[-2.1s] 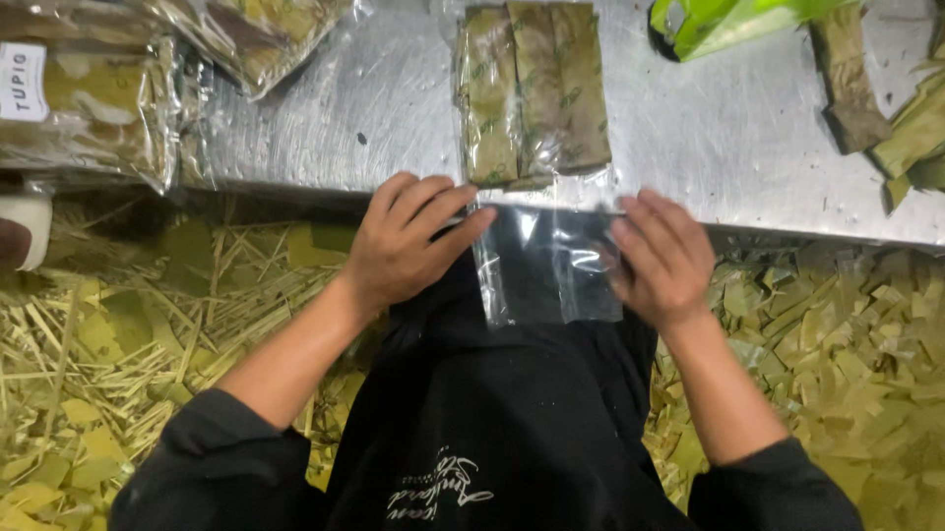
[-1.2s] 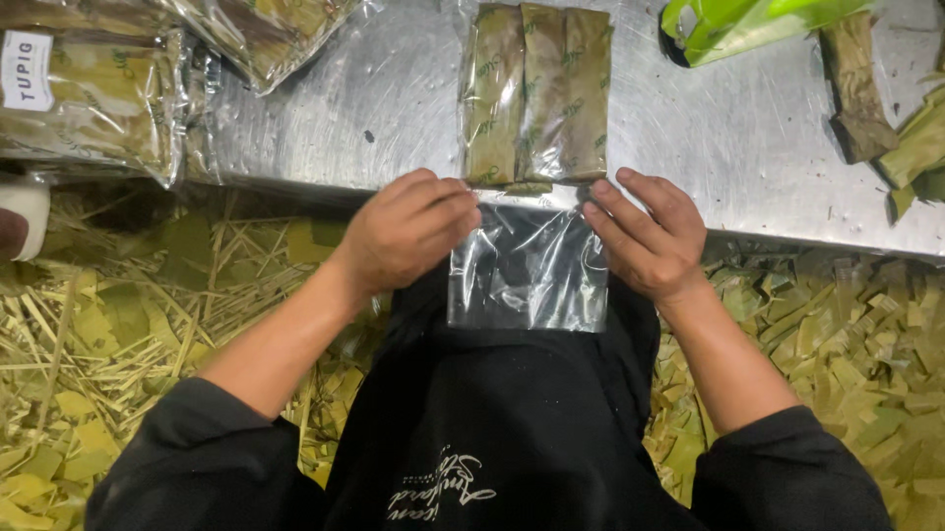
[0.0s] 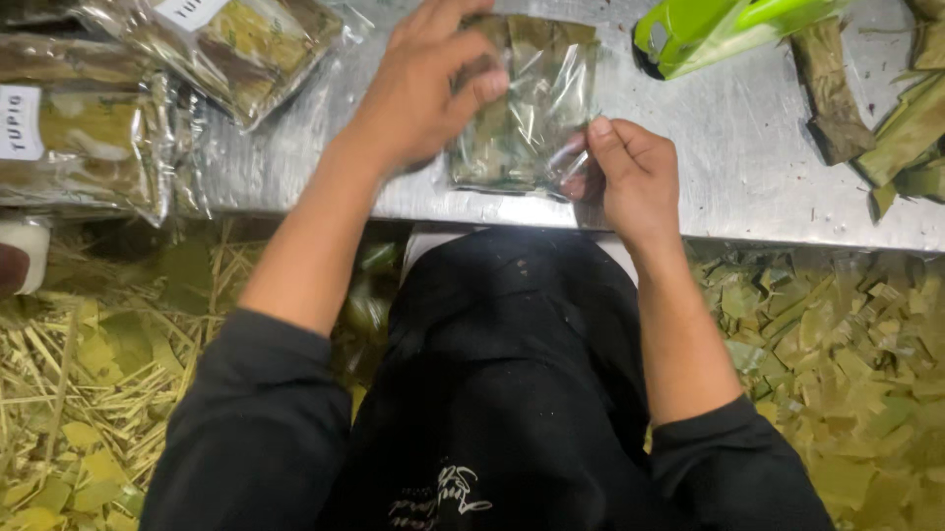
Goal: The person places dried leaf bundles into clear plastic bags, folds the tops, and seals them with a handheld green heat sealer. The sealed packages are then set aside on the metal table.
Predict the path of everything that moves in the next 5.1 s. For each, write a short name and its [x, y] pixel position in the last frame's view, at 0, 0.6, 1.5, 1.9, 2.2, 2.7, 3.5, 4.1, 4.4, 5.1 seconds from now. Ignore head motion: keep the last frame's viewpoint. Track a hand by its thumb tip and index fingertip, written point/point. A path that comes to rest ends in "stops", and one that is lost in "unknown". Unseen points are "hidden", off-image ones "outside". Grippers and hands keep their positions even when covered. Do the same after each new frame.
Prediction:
clear plastic bag of leaf-wrapped tupig: [524, 106] [534, 146] [546, 147] [561, 150] [558, 148] [552, 156] [564, 164] [553, 160] [557, 175] [557, 159]
left hand: [499, 89]/[481, 71] [484, 117]/[458, 137] [514, 150]/[489, 175] [520, 180]/[487, 191] [522, 187]/[486, 193] outside/[628, 3] [806, 30]/[745, 37] [752, 71]/[737, 74] [732, 86]/[708, 89] [606, 23]/[606, 17]
right hand: [598, 121]/[572, 147] [601, 110]/[605, 156] [544, 166]/[592, 71] [519, 215]/[583, 56] [517, 223]/[579, 57] [511, 227]/[577, 70] [521, 213]/[585, 67] [526, 214]/[554, 121] [520, 222]/[554, 141] [510, 215]/[583, 74]

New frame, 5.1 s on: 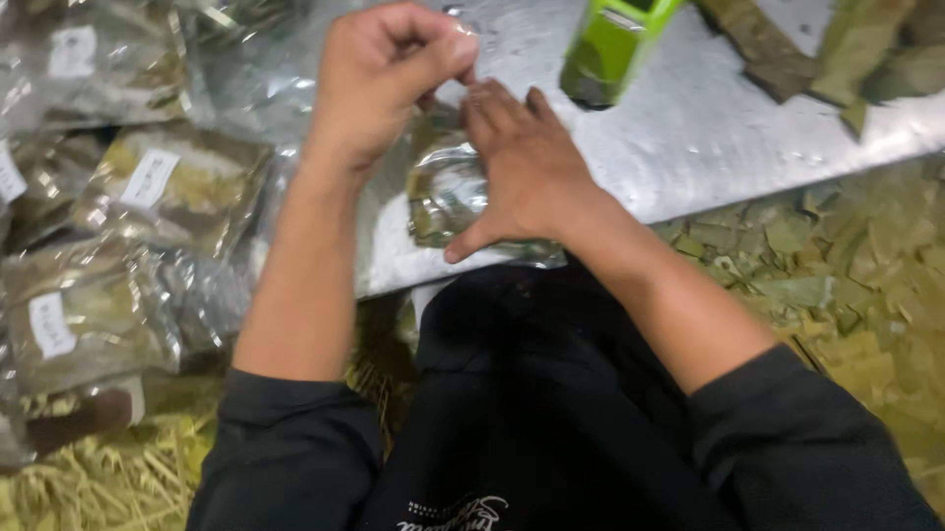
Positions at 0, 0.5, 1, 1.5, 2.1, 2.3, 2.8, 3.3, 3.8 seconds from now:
left hand: [457, 57]/[457, 49] [446, 143]/[442, 115] [422, 74]/[396, 36] [442, 130]/[437, 119] outside outside [472, 100]/[463, 124] [419, 223]/[429, 249] [434, 211]/[401, 274]
right hand: [456, 259]/[474, 99] [457, 262]/[468, 96] [456, 263]/[471, 93] [453, 259]/[474, 87] [455, 271]/[468, 96] [457, 267]/[475, 102] [459, 270]/[459, 99] [455, 268]/[461, 82] [456, 258]/[457, 81]

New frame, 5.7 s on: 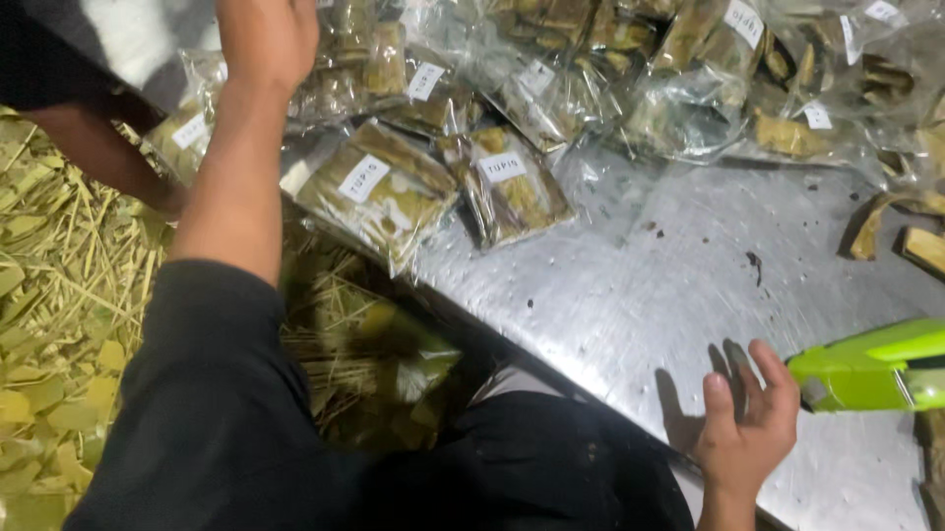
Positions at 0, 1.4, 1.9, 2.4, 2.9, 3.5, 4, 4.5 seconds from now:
clear plastic bag of leaf-wrapped tupig: hidden hidden [801, 422] [833, 467] [803, 416] [793, 431] [782, 415] [738, 390]
right hand: [714, 377]/[761, 352] [683, 336]/[795, 264] [738, 430]/[784, 381] [743, 446]/[777, 393] [823, 446]/[876, 380] outside outside [729, 401]/[759, 366]

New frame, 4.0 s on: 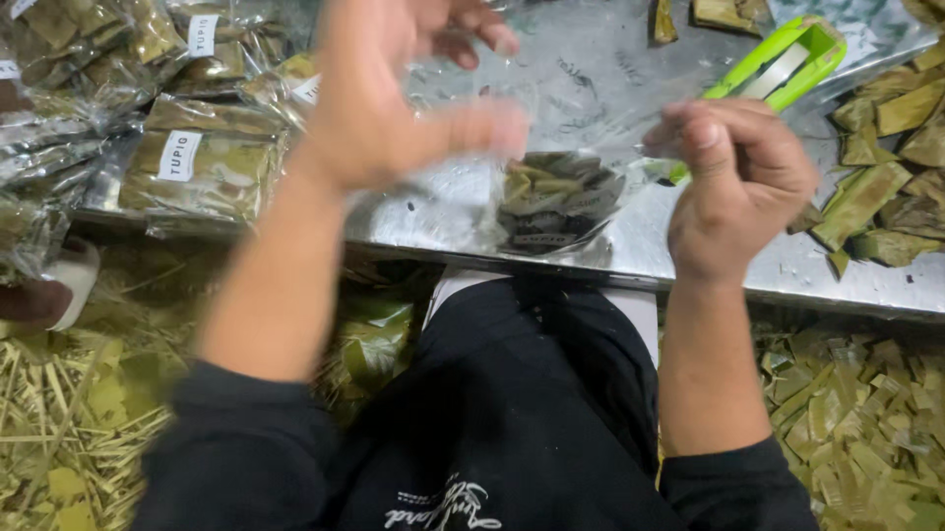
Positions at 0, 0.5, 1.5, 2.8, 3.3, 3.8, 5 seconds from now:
clear plastic bag of leaf-wrapped tupig: [558, 199] [551, 212] [660, 96] [553, 228] [554, 235] [545, 236] [551, 204]
left hand: [512, 164]/[495, 28] [558, 198]/[545, 173] [675, 155]/[574, 32] [552, 224]/[548, 193] [555, 232]/[551, 196] [556, 220]/[543, 196] [563, 171]/[552, 163]
right hand: [710, 118]/[695, 117] [545, 222]/[557, 185] [651, 266]/[634, 136] [622, 178]/[642, 150] [696, 163]/[690, 153] [586, 217]/[593, 206] [618, 186]/[614, 175]

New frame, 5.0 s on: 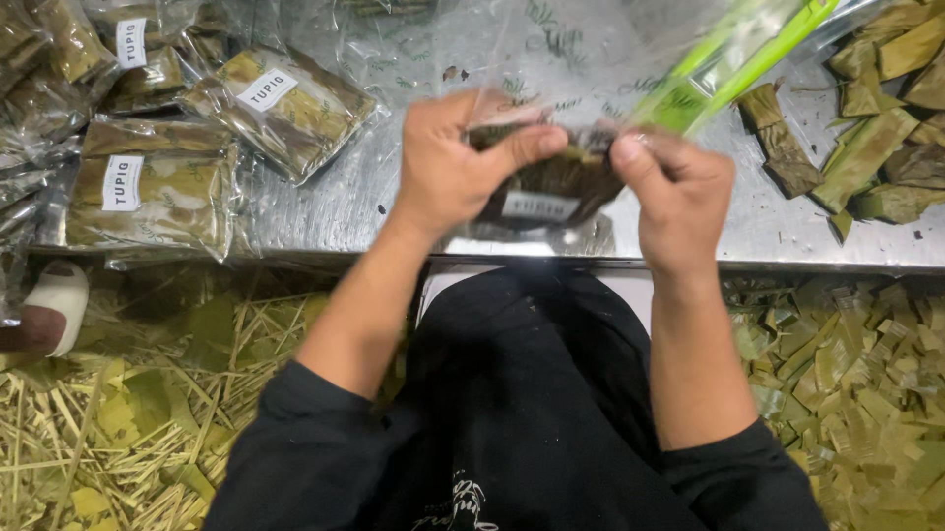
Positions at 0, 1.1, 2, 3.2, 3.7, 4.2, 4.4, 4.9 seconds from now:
clear plastic bag of leaf-wrapped tupig: [543, 177] [510, 203] [526, 188] [529, 229] [540, 219] [540, 213] [547, 215] [551, 233]
left hand: [552, 141]/[540, 131] [469, 304]/[476, 289] [495, 166]/[484, 165] [497, 232]/[480, 238] [503, 244]/[490, 248] [505, 249]/[481, 249] [513, 255]/[488, 242] [673, 110]/[642, 121]
right hand: [617, 149]/[612, 136] [550, 302]/[543, 289] [574, 193]/[558, 228] [528, 229]/[562, 179] [511, 258]/[544, 154] [513, 273]/[540, 158] [520, 280]/[541, 155] [528, 290]/[550, 164]

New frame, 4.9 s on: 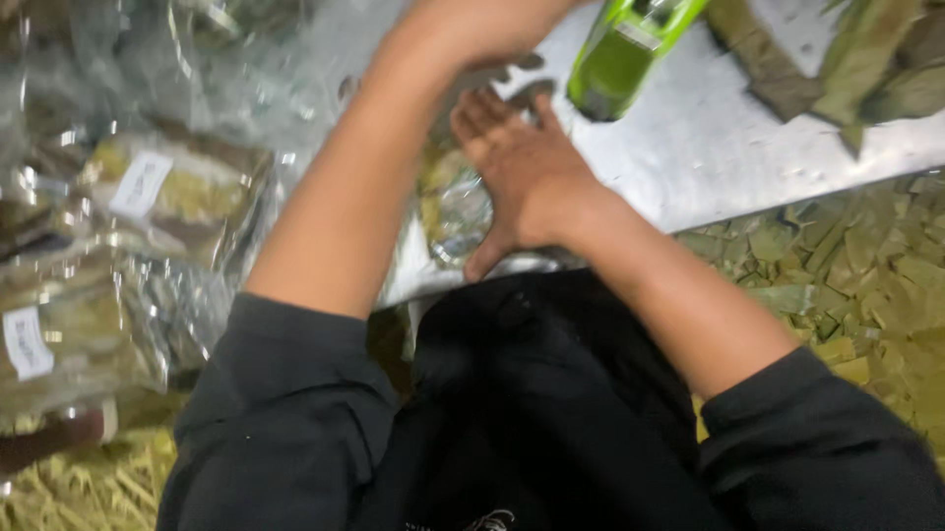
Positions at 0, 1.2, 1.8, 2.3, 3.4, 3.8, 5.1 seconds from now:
clear plastic bag of leaf-wrapped tupig: [484, 204] [482, 208] [471, 207] [468, 206] [466, 199] [474, 219] [445, 200]
left hand: outside/[563, 5] [597, 82]/[580, 87] [421, 145]/[412, 126] [433, 162]/[407, 119] [463, 94]/[421, 131] outside [403, 241]/[409, 253]
right hand: [476, 282]/[458, 111] [471, 272]/[474, 153] [461, 282]/[449, 120] [460, 284]/[444, 116] [456, 283]/[452, 118] [458, 280]/[451, 118] [440, 271]/[447, 99]

